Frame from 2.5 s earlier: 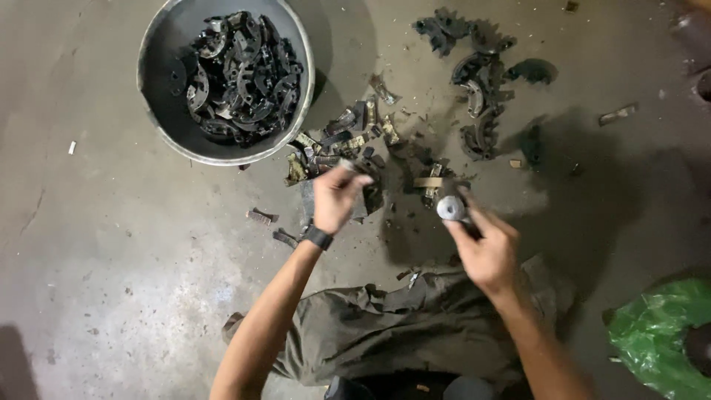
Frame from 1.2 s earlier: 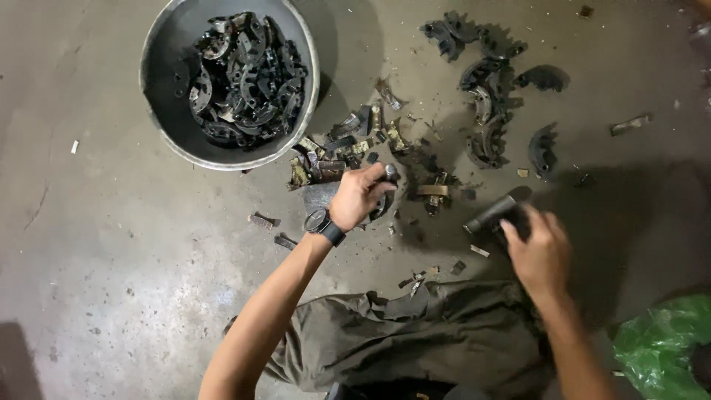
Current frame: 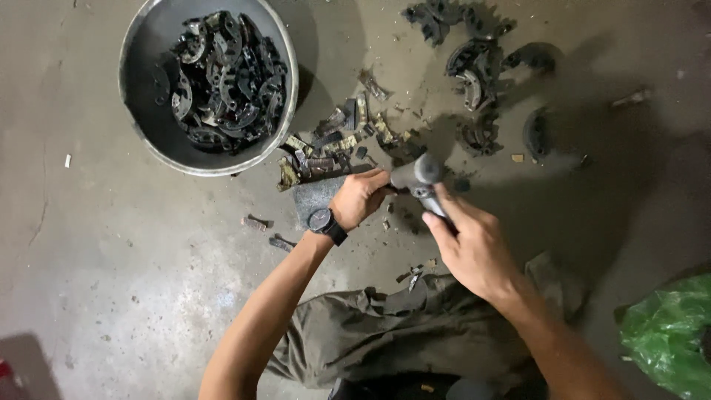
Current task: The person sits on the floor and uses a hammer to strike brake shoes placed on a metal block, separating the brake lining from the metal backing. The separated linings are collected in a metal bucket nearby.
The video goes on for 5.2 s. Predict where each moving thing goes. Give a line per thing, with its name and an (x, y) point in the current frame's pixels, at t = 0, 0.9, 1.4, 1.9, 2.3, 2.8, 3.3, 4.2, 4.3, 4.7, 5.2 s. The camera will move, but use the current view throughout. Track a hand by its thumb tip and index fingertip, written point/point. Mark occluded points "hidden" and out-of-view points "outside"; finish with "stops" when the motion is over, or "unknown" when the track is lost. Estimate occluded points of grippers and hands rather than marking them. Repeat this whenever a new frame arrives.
metal hammer: (424, 184) (496, 209) (498, 205) (506, 208) (509, 204) (496, 202) (483, 202) (503, 188) (502, 188) (497, 196) (501, 179)
thin steel chisel: (389, 183) (407, 264) stops
rectangular metal block: (322, 202) (322, 202) (322, 202) (322, 202) (322, 202) (318, 210) (326, 208) (356, 197) stops
curved brake shoe with shiny edge: (378, 191) (364, 190) (380, 215) (315, 214) (196, 207) hidden hidden hidden hidden hidden hidden
dark curved brake shoe: (474, 136) (474, 136) (474, 136) (474, 136) (474, 136) (474, 136) (474, 136) (465, 134) (468, 134) (431, 188) (248, 204)
left hand: (382, 194)/(389, 184) (372, 217)/(369, 209) (374, 222)/(379, 214) (311, 237)/(319, 231) (204, 226)/(209, 218) (291, 242)/(266, 204) (311, 246)/(303, 196) (455, 146)/(466, 129) (457, 147)/(466, 126) (424, 195)/(426, 187) (247, 214)/(250, 199)
right hand: (428, 218)/(434, 188) (496, 238)/(516, 214) (494, 229)/(513, 216) (497, 231)/(521, 220) (503, 229)/(525, 218) (490, 227)/(514, 217) (479, 225)/(500, 216) (497, 212)/(516, 202) (499, 211)/(516, 202) (492, 215)/(509, 205) (498, 204)/(516, 199)

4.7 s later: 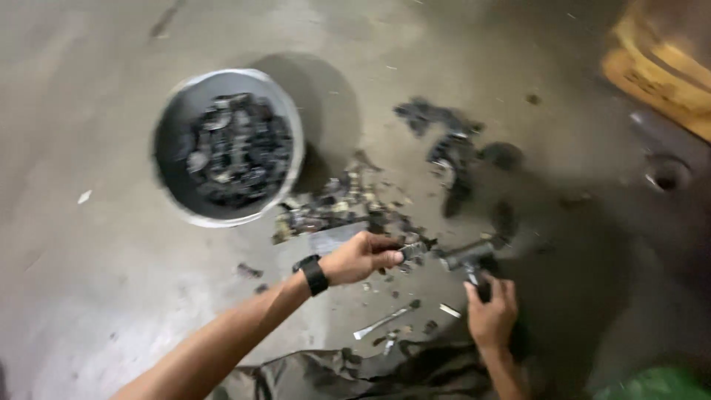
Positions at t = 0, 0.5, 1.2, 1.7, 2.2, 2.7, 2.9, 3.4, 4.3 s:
metal hammer: (472, 266) (479, 249) (475, 272) (479, 276) (463, 280) (335, 267) (334, 287) (340, 287) (349, 287)
dark curved brake shoe: (409, 251) (225, 252) hidden hidden hidden hidden hidden hidden hidden
black curved brake shoe: (443, 150) (443, 150) (443, 150) (413, 167) (316, 255) (313, 263) (312, 264) stops
left hand: (399, 258)/(404, 250) (228, 258)/(235, 243) (374, 205)/(371, 192) (416, 174)/(406, 171) (315, 277)/(324, 254) (323, 282)/(312, 277) stops
right hand: (467, 284)/(483, 276) (476, 273)/(493, 270) (471, 292)/(490, 285) (474, 298)/(494, 291) (455, 305)/(456, 297) (332, 300)/(344, 280) (319, 307)/(334, 296) (326, 305)/(338, 305) (334, 299)/(345, 303)

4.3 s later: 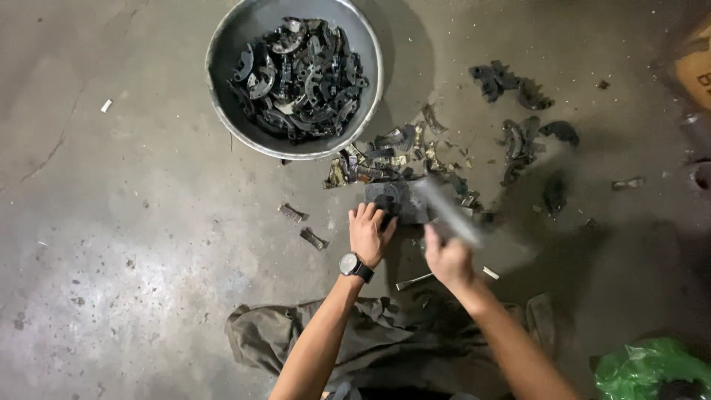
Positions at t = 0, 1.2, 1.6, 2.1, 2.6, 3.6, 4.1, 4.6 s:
metal hammer: (444, 218) (437, 202) (423, 208) (436, 205) (424, 198) (418, 205) (477, 213) (463, 258)
black curved brake shoe: (386, 204) (385, 207) (383, 207) (375, 197) (387, 203) (385, 200) (382, 215) (322, 138)
left hand: (396, 220)/(386, 217) (393, 217)/(380, 217) (391, 218)/(381, 217) (380, 199)/(372, 202) (387, 212)/(380, 204) (393, 214)/(383, 212) (386, 223)/(380, 213) (334, 144)/(318, 137)
right hand: (429, 228)/(435, 234) (434, 230)/(443, 229) (418, 235)/(430, 236) (433, 233)/(443, 233) (420, 223)/(433, 207) (423, 231)/(435, 222) (472, 250)/(475, 258) (462, 287)/(468, 279)

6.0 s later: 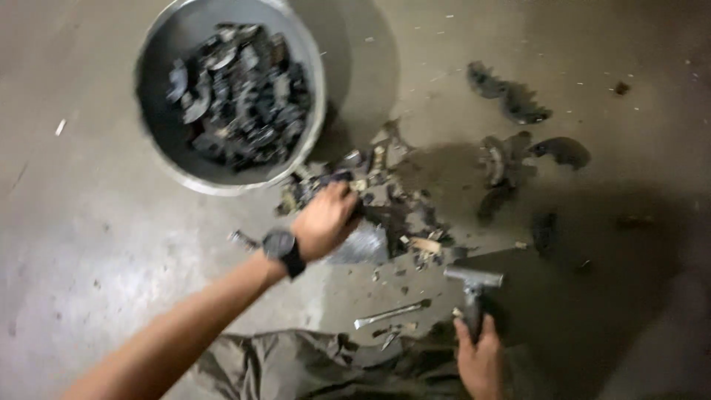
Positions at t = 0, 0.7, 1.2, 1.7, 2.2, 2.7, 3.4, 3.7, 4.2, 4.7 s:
metal hammer: (473, 289) (395, 224) (357, 257) (372, 259) (371, 280) (401, 275) (363, 281) (442, 346) (440, 295) (381, 306)
black curved brake shoe: (355, 207) (349, 262) (355, 246) (355, 255) (355, 254) (353, 260) (349, 260) (349, 264) stops
left hand: (355, 222)/(350, 206) (346, 274)/(333, 251) (354, 266)/(343, 259) (354, 267)/(343, 258) (351, 266)/(336, 262) (350, 269)/(336, 264) (346, 271)/(332, 268) (344, 274)/(329, 271) stops
right hand: (459, 322)/(478, 319) (394, 261)/(406, 263) (361, 292)/(379, 290) (366, 305)/(388, 304) (346, 335)/(372, 329) (355, 325)/(375, 323) (367, 306)/(381, 301) (377, 359)/(406, 339) (435, 337)/(449, 342) (372, 332)/(381, 336)

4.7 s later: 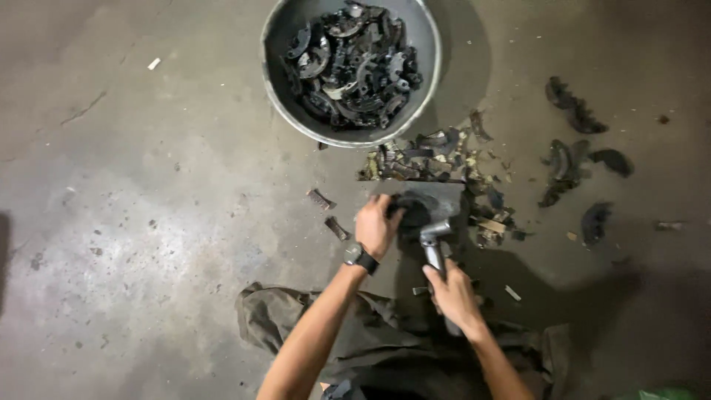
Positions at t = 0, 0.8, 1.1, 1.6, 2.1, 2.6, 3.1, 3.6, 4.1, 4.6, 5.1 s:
metal hammer: (434, 247) (448, 214) (483, 212) (476, 215) (483, 207) (460, 211) (439, 209) (430, 204) (466, 189) (485, 194) (503, 214)
black curved brake shoe: (409, 207) (395, 195) (395, 193) (395, 194) (397, 197) (396, 201) (396, 201) (396, 205) stops
left hand: (401, 212)/(389, 206) (403, 216)/(394, 201) (402, 213)/(397, 197) (401, 217)/(395, 198) (400, 220)/(397, 203) (399, 222)/(396, 205) (398, 224)/(396, 207) (397, 226)/(394, 209) (388, 201)/(387, 216) (397, 210)/(386, 206) (398, 208)/(384, 208)
right hand: (426, 268)/(431, 274) (444, 247)/(451, 253) (454, 224)/(463, 215) (455, 223)/(464, 219) (449, 219)/(457, 222) (444, 215)/(454, 213) (436, 218)/(443, 219) (432, 219)/(440, 216) (459, 221)/(464, 225) (466, 225)/(477, 224) (464, 233)/(473, 231)

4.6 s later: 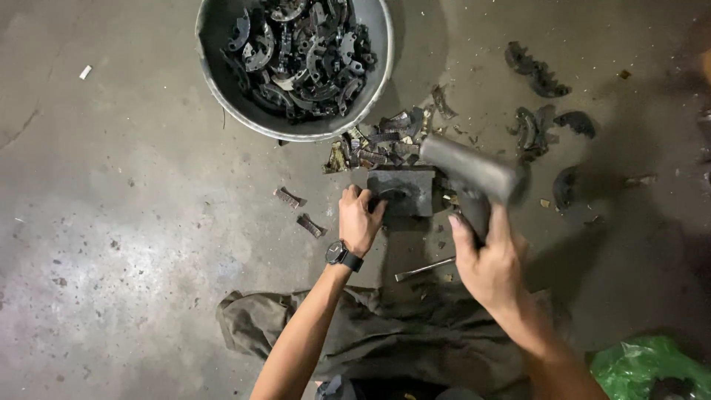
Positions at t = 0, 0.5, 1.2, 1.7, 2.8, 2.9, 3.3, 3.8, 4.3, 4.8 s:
metal hammer: (471, 183) (490, 203) (442, 165) (453, 164) (442, 177) (434, 188) (441, 181) (445, 190) (426, 193) (424, 178)
black curved brake shoe: (388, 199) (388, 197) (386, 194) (386, 196) (384, 198) (385, 196) (385, 197) (376, 192) stops
left hand: (383, 204)/(372, 201) (384, 202)/(370, 203) (381, 200)/(366, 202) (380, 200)/(367, 199) (379, 202)/(367, 200) (380, 201)/(367, 200) (381, 203)/(368, 200) (374, 221)/(379, 206) (377, 219)/(371, 203) (379, 217)/(374, 200)
right hand: (453, 217)/(465, 214) (452, 224)/(461, 222) (436, 203)/(448, 203) (445, 207)/(453, 210) (436, 213)/(448, 199) (431, 218)/(443, 203) (436, 220)/(443, 214) (443, 225)/(449, 225) (424, 225)/(434, 228) (418, 213)/(427, 212)

